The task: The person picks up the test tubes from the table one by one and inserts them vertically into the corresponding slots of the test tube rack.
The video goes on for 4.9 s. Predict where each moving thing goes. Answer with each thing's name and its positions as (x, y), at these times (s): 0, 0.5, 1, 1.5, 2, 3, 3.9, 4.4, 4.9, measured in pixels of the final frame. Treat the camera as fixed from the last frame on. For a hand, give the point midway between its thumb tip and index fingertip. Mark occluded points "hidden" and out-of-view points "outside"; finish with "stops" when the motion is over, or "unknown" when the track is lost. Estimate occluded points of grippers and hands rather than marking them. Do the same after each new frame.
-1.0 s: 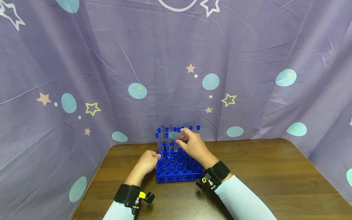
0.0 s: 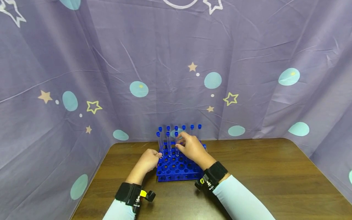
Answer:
right hand: (172, 142) (173, 144) (184, 140) (200, 131) (206, 140) (202, 150) stops

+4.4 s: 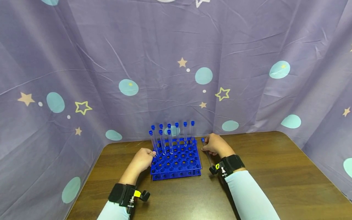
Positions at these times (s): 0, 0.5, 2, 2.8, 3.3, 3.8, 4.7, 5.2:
clear test tube with blue cap: (207, 154) (208, 154) (207, 146) (205, 138) (206, 133) (205, 132) (199, 126) (186, 133)
right hand: (200, 148) (199, 148) (201, 138) (202, 130) (203, 126) (202, 124) (196, 117) (182, 125)

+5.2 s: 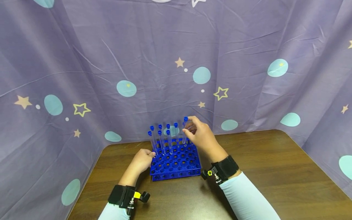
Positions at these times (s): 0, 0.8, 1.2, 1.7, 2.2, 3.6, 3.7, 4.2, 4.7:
clear test tube with blue cap: (185, 133) (178, 141) stops
right hand: (181, 125) (172, 135) (173, 137) (173, 141) (173, 141) (197, 132) (197, 134) (194, 142) (193, 146)

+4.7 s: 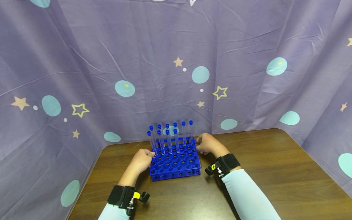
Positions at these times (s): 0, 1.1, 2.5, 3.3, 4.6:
clear test tube with blue cap: (199, 155) (204, 154) (204, 147) (202, 140) (196, 128)
right hand: (192, 146) (196, 148) (198, 140) (198, 133) (193, 123)

